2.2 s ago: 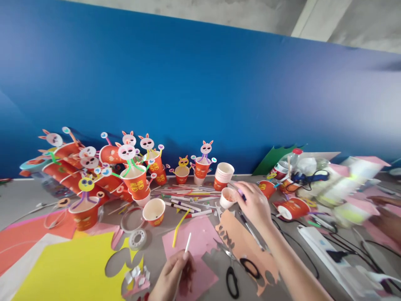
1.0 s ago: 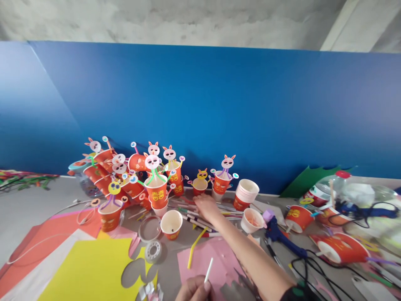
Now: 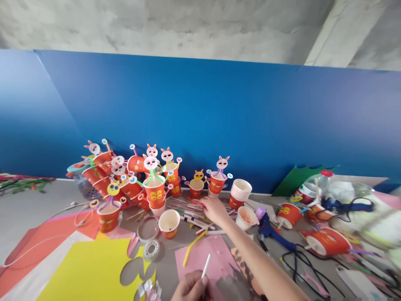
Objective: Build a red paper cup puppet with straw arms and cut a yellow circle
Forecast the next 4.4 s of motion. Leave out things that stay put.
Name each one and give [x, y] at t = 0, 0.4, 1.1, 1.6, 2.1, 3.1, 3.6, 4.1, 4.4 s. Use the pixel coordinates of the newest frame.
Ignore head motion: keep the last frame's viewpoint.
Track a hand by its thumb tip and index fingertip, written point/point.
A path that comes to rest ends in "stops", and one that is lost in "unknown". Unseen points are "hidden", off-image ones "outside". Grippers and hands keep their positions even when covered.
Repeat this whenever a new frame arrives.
white straw: [206, 268] [205, 268] [206, 269] [206, 269] [205, 269] [209, 275] [213, 285] [201, 277] [191, 255]
red bendy straw: hidden hidden hidden [206, 214] [210, 212] [212, 234] [216, 250] [229, 227] [251, 246]
red bendy straw: hidden hidden hidden [207, 212] [210, 210] [211, 231] [215, 240] [230, 225] [252, 244]
left hand: [205, 273]/[209, 297] [207, 274]/[211, 295] [207, 275]/[211, 297] [208, 275]/[211, 297] [206, 274]/[211, 297] [212, 281]/outside [218, 292]/outside [206, 278]/outside [196, 254]/[197, 274]
right hand: [204, 205]/[201, 207] [210, 208]/[207, 209] [213, 208]/[206, 207] [213, 216]/[212, 213] [212, 211]/[214, 215] [208, 236]/[205, 247] [213, 239]/[203, 247] [226, 228]/[219, 236] [247, 247]/[239, 254]

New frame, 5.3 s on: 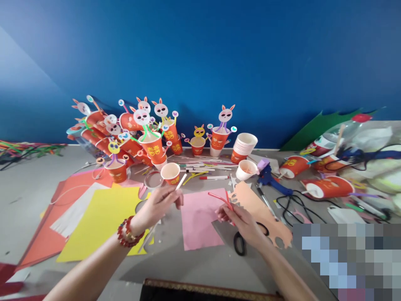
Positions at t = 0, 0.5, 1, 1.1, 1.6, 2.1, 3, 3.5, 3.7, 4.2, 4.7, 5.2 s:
white straw: [179, 184] [187, 199] [198, 204] [195, 204] [189, 193] [186, 189] [201, 208] [193, 205] [189, 206] [193, 215] [199, 208] [198, 200]
red bendy straw: [222, 201] [222, 202] [214, 214] [210, 210] [206, 205] [205, 202] [212, 207] [213, 204] [211, 205] [210, 210] [202, 221] [203, 201]
red bendy straw: [228, 203] [228, 206] [215, 207] [213, 205] [214, 202] [218, 200] [225, 194] [244, 190] [242, 190] [228, 194] [240, 197] [222, 205]
left hand: [181, 190]/[181, 207] [189, 203]/[190, 217] [211, 202]/[209, 208] [208, 200]/[205, 206] [200, 191]/[196, 196] [197, 190]/[194, 194] [203, 211]/[201, 219] [194, 208]/[195, 216] [190, 209]/[190, 218] [197, 214]/[206, 211] [211, 208]/[208, 217] [216, 205]/[213, 202]
right hand: [225, 208]/[218, 214] [225, 210]/[219, 216] [211, 208]/[206, 234] [211, 207]/[204, 234] [211, 206]/[206, 226] [214, 202]/[212, 221] [222, 198]/[221, 213] [235, 192]/[238, 210] [235, 192]/[239, 211] [223, 197]/[227, 216] [227, 195]/[226, 216] [211, 207]/[218, 232]

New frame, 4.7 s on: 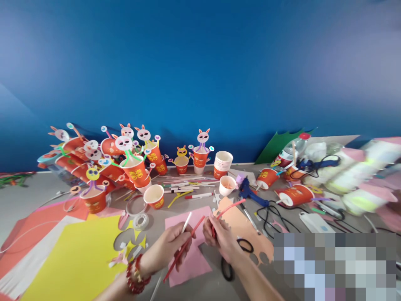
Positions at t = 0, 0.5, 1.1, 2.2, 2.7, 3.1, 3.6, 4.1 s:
white straw: [182, 232] [181, 222] [171, 222] [170, 228] [166, 225] [165, 226] [169, 226] [177, 243]
red bendy straw: [185, 246] [186, 223] [176, 209] [170, 209] [166, 208] [165, 209] [173, 218] [182, 225]
red bendy straw: [221, 214] [205, 225] [189, 225] [191, 222] [190, 223] [185, 225] [189, 239] [194, 236]
left hand: [193, 230]/[192, 240] [198, 226]/[196, 222] [185, 205]/[184, 211] [178, 197]/[177, 207] [173, 198]/[171, 211] [172, 198]/[175, 204] [181, 208]/[181, 216] [183, 211]/[190, 216]
right hand: [209, 213]/[210, 236] [194, 229]/[203, 256] [190, 234]/[199, 259] [200, 241]/[205, 258] [197, 239]/[205, 250] [196, 243]/[201, 256] [204, 242]/[196, 242] [191, 236]/[197, 240]

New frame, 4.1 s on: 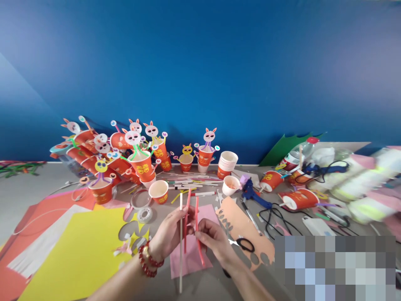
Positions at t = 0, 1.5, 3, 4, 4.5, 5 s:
white straw: [181, 237] [186, 244] [191, 238] [186, 249] [185, 246] [182, 240]
red bendy straw: [187, 220] [193, 229] [197, 240] [194, 242] [193, 240] [191, 236]
red bendy straw: [198, 232] [199, 230] [202, 238] [197, 241] [196, 239] [194, 234]
left hand: [188, 206]/[194, 212] [197, 221]/[203, 219] [205, 230]/[207, 240] [204, 225]/[205, 235] [204, 222]/[204, 233] [199, 221]/[199, 233]
right hand: [195, 230]/[200, 235] [197, 224]/[203, 235] [210, 216]/[208, 214] [204, 219]/[209, 228] [208, 216]/[207, 221] [245, 251]/[242, 246]

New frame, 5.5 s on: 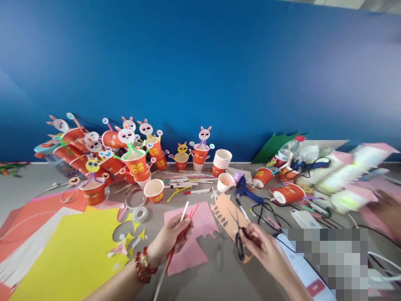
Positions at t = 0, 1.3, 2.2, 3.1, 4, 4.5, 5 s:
white straw: [177, 234] [185, 215] [190, 214] [173, 239] [177, 241] [163, 222] [177, 239]
red bendy straw: [182, 231] [190, 217] [192, 217] [180, 231] [182, 227] [189, 228] [193, 237]
red bendy straw: [186, 228] [191, 216] [193, 216] [182, 229] [184, 226] [191, 227] [195, 238]
black-handled scissors: [241, 231] [207, 234] [208, 234] [211, 226] [198, 226] [206, 221] [206, 221]
left hand: [191, 216]/[192, 228] [191, 216]/[193, 225] [190, 218]/[190, 228] [188, 207]/[192, 214] [178, 202]/[180, 205] [172, 217]/[176, 200] [189, 237]/[201, 228]
right hand: [242, 237]/[247, 239] [208, 238]/[203, 244] [203, 239]/[213, 251] [197, 239]/[200, 236] [182, 239]/[190, 234] [193, 235]/[197, 231] [193, 227]/[197, 233]

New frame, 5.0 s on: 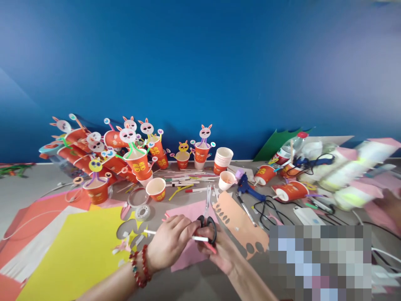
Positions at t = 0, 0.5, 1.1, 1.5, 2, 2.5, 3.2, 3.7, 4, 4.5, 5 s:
white straw: [179, 236] [183, 213] stops
red bendy straw: [194, 234] [187, 222] [188, 227] [187, 228] [187, 229] [186, 228] [187, 228] [187, 228] [187, 228] [191, 220] [191, 220]
red bendy straw: [197, 235] [188, 223] [188, 229] [187, 231] [187, 231] [186, 231] [187, 231] [187, 231] [187, 230] [193, 222] [192, 222]
black-handled scissors: [207, 217] [209, 228] [208, 235] stops
left hand: [191, 234]/[202, 225] [191, 214]/[194, 224] [194, 218]/[197, 229] [195, 218]/[196, 229] [195, 218]/[195, 229] [195, 217]/[196, 228] [195, 219]/[195, 230] [195, 218]/[197, 228] [195, 218]/[197, 227] [195, 215]/[194, 223] [195, 215]/[192, 225]
right hand: [195, 224]/[199, 230] [204, 236]/[207, 244] [201, 245]/[211, 247] [201, 247]/[213, 247] [202, 247]/[212, 247] [202, 247]/[212, 248] [203, 248]/[213, 248] [204, 245]/[217, 246] [202, 244]/[217, 248] [202, 241]/[218, 249] [202, 241]/[217, 252]

